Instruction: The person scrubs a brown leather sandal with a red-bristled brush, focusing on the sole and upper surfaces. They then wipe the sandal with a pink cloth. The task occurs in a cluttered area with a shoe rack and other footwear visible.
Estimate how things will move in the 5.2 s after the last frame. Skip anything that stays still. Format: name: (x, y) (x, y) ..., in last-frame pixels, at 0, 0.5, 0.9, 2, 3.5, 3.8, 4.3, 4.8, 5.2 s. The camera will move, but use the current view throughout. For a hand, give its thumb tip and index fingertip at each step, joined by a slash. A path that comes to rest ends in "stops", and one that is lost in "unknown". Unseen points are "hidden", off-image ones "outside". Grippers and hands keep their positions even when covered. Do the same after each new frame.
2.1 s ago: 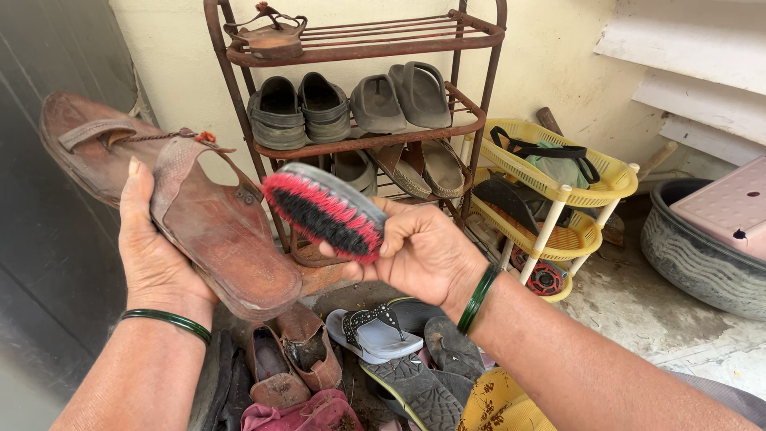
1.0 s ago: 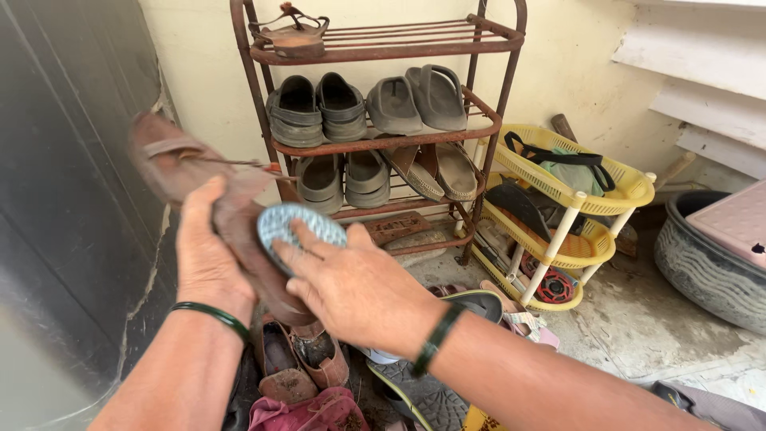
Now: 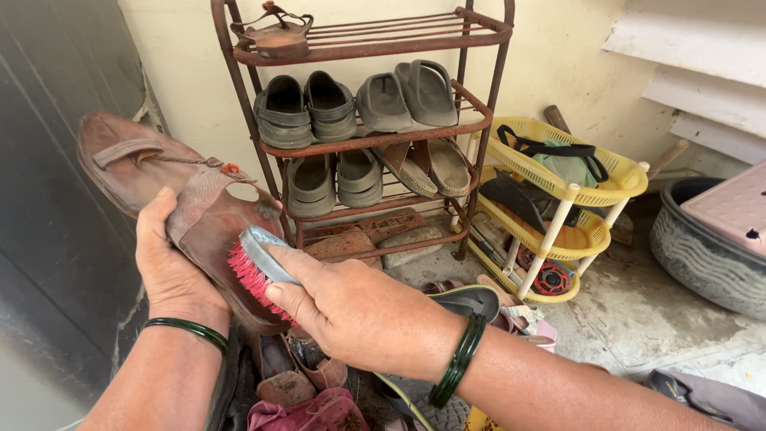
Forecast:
brown leather sandal: (191, 215) (268, 232) (219, 215) (234, 206) (202, 218) (246, 231) (171, 210) (154, 178) (156, 179)
red-bristled scrub brush: (266, 273) (288, 232) (281, 268) (274, 253) (270, 279) (287, 246) (264, 267) (459, 114) (363, 151)
left hand: (175, 190)/(210, 173) (247, 197)/(278, 193) (176, 181)/(245, 179) (176, 204)/(264, 187) (122, 201)/(213, 183) (187, 195)/(256, 187) (92, 189)/(174, 170) (155, 183)/(172, 166) (163, 182)/(181, 166)
right hand: (279, 295)/(268, 243) (289, 232)/(282, 211) (282, 314)/(252, 267) (266, 309)/(249, 249) (269, 330)/(250, 278) (276, 284)/(260, 233) (285, 323)/(252, 267) (484, 110)/(434, 129) (430, 151)/(405, 169)

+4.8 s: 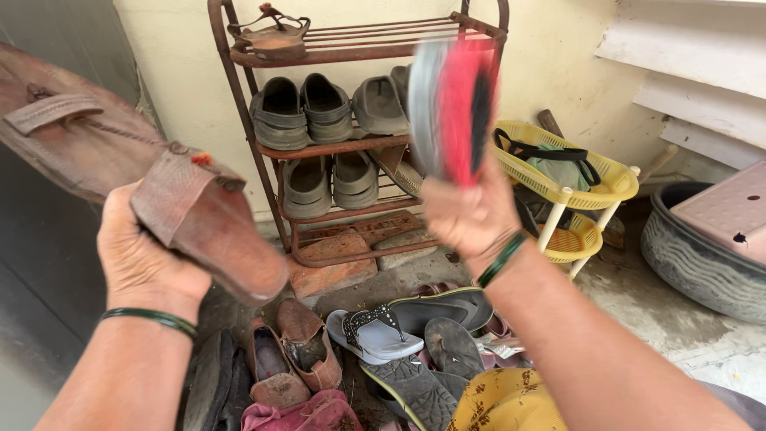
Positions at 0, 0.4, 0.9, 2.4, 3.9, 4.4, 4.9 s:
brown leather sandal: (146, 177) (149, 177) (182, 208) (270, 263) (281, 290) (308, 300) (311, 298)
red-bristled scrub brush: (452, 114) (357, 151) (347, 200) (336, 202) (384, 205) (403, 197) (406, 186)
left hand: (147, 181)/(165, 165) (155, 180)/(174, 165) (107, 161)/(186, 158) (181, 216)/(293, 216) (264, 240)/(333, 256) (288, 257)/(345, 272) (302, 263)/(342, 279)
right hand: (477, 110)/(427, 128) (424, 151)/(399, 169) (386, 181)/(382, 199) (339, 240)/(350, 196) (391, 252)/(376, 207) (407, 236)/(400, 197) (402, 221)/(396, 178)

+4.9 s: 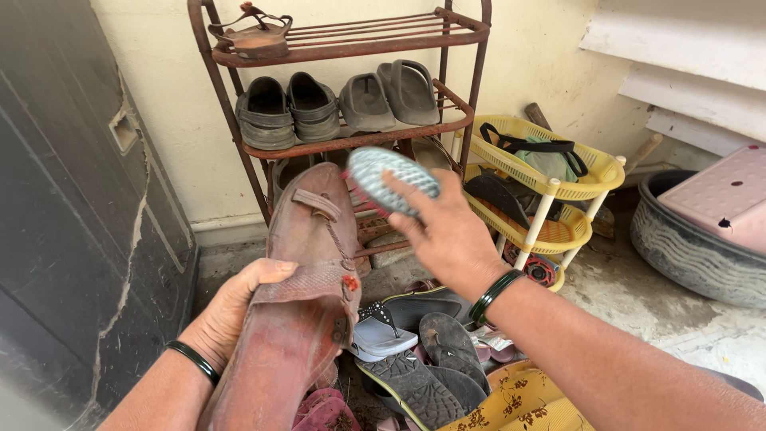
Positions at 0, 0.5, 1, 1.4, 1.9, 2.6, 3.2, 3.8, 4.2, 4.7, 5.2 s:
brown leather sandal: (297, 299) (295, 334) (294, 321) (204, 235) (146, 250) (179, 227) (190, 219) (227, 221) (214, 224) (221, 222) (232, 223)
red-bristled scrub brush: (390, 183) (329, 225) (347, 199) (386, 174) (309, 204) (297, 223) (274, 270) (332, 233) (303, 227) (309, 231) (315, 227)
left hand: (286, 264)/(329, 279) (308, 276)/(339, 290) (309, 263)/(337, 280) (157, 185)/(198, 199) (164, 195)/(183, 219) (132, 181)/(177, 175) (157, 188)/(211, 183) (151, 182)/(236, 165) (166, 187)/(216, 171) (187, 193)/(226, 184) (203, 198)/(231, 187)
right hand: (387, 219)/(379, 175) (355, 259)/(332, 215) (359, 243)/(346, 203) (401, 182)/(394, 163) (315, 259)/(300, 211) (343, 238)/(319, 206) (296, 275)/(276, 251) (354, 211)/(330, 243) (305, 264)/(287, 246) (291, 261)/(281, 259) (287, 249)/(280, 237)

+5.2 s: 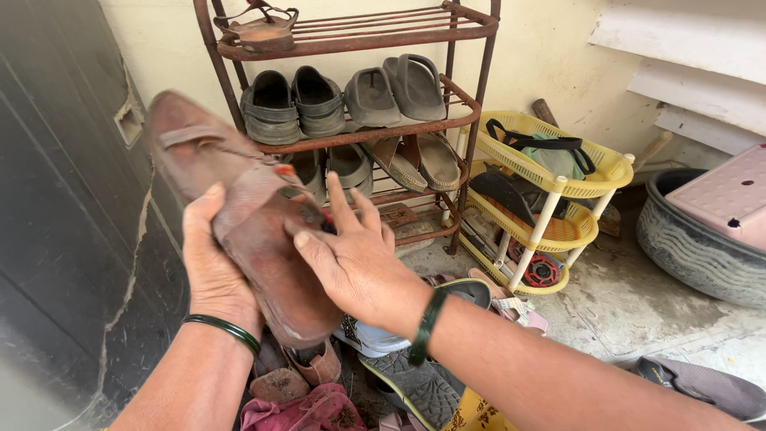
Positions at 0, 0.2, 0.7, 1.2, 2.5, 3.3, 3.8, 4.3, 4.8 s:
brown leather sandal: (245, 215) (235, 210) (249, 215) (257, 223) (244, 245) (228, 265) (239, 239) (193, 221) (165, 221)
red-bristled scrub brush: (327, 223) (319, 221) hidden hidden (323, 286) (304, 306) (317, 284) (280, 259) (243, 277)
pink cloth: (303, 411) (303, 411) (303, 411) (303, 411) (303, 411) (303, 411) (298, 384) (296, 361) (291, 320)
left hand: (219, 190)/(245, 180) (202, 186)/(236, 173) (222, 195)/(246, 182) (231, 198)/(258, 187) (209, 209)/(244, 201) (191, 227)/(228, 223) (200, 200)/(245, 197) (154, 184)/(199, 173) (134, 173)/(182, 176)
right hand: (300, 243)/(292, 231) (294, 251)/(285, 233) (291, 250)/(287, 222) (296, 251)/(291, 223) (448, 272)/(459, 276) (388, 367)/(386, 365) (317, 395)/(312, 385) (306, 301)/(315, 286) (291, 236)/(292, 246)

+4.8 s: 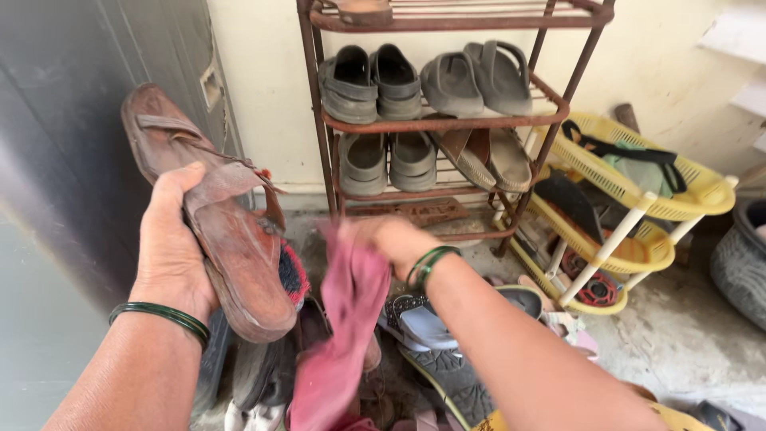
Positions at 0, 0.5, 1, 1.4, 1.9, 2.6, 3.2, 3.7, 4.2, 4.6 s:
brown leather sandal: (218, 213) (212, 223) (268, 220) (213, 207) (249, 213) (261, 210) (277, 218) (260, 209) (285, 221) (314, 231)
pink cloth: (342, 321) (298, 311) (327, 346) (283, 261) (300, 251) (334, 255) (360, 352) (347, 356) (374, 348) (386, 350)
left hand: (190, 163)/(234, 166) (197, 179)/(228, 179) (255, 194)/(297, 201) (185, 169)/(243, 173) (224, 180)/(266, 185) (252, 192)/(255, 179) (282, 194)/(279, 183) (238, 183)/(280, 182) (264, 184)/(303, 185) (310, 203)/(303, 187)
right hand: (334, 229)/(333, 239) (285, 238)/(266, 243) (237, 250)/(240, 239) (232, 285)/(239, 245) (243, 257)/(251, 240) (259, 257)/(270, 230) (312, 285)/(269, 228) (300, 266)/(263, 238) (311, 248)/(275, 232) (301, 236)/(294, 231)

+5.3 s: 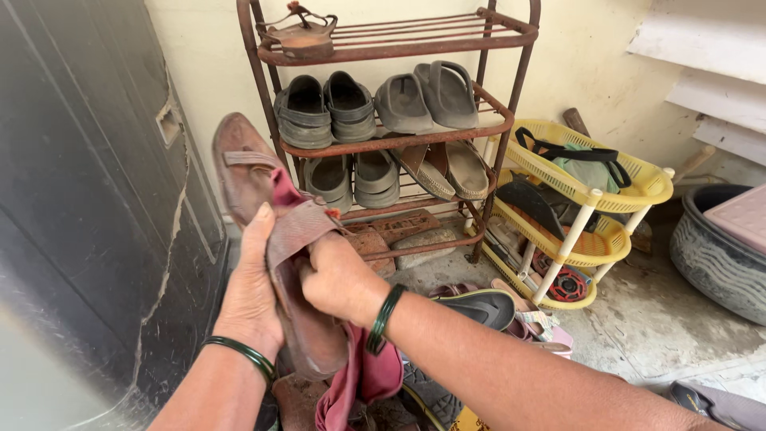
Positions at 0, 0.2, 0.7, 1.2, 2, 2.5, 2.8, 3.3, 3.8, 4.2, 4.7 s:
brown leather sandal: (285, 239) (285, 252) (277, 250) (287, 253) (261, 255) (254, 260) (272, 256) (223, 219) (177, 206) (172, 211) (244, 214)
pink cloth: (365, 365) (373, 375) (360, 368) (368, 373) (347, 373) (352, 376) (368, 383) (341, 348) (309, 299) (329, 337) (355, 363)
left hand: (264, 205)/(295, 207) (265, 210)/(295, 216) (247, 208)/(290, 213) (259, 212)/(299, 215) (224, 212)/(268, 219) (217, 215)/(264, 222) (235, 211)/(280, 221) (184, 182)/(230, 168) (122, 180)/(168, 160) (128, 186)/(181, 168) (220, 182)/(259, 180)
right hand: (300, 259)/(272, 220) (289, 275)/(276, 254) (280, 277)/(273, 253) (287, 276)/(278, 256) (284, 301)/(268, 271) (283, 305)/(274, 294) (283, 292)/(276, 269) (293, 264)/(261, 240) (303, 247)/(281, 241) (288, 277)/(283, 268) (296, 259)/(292, 252)

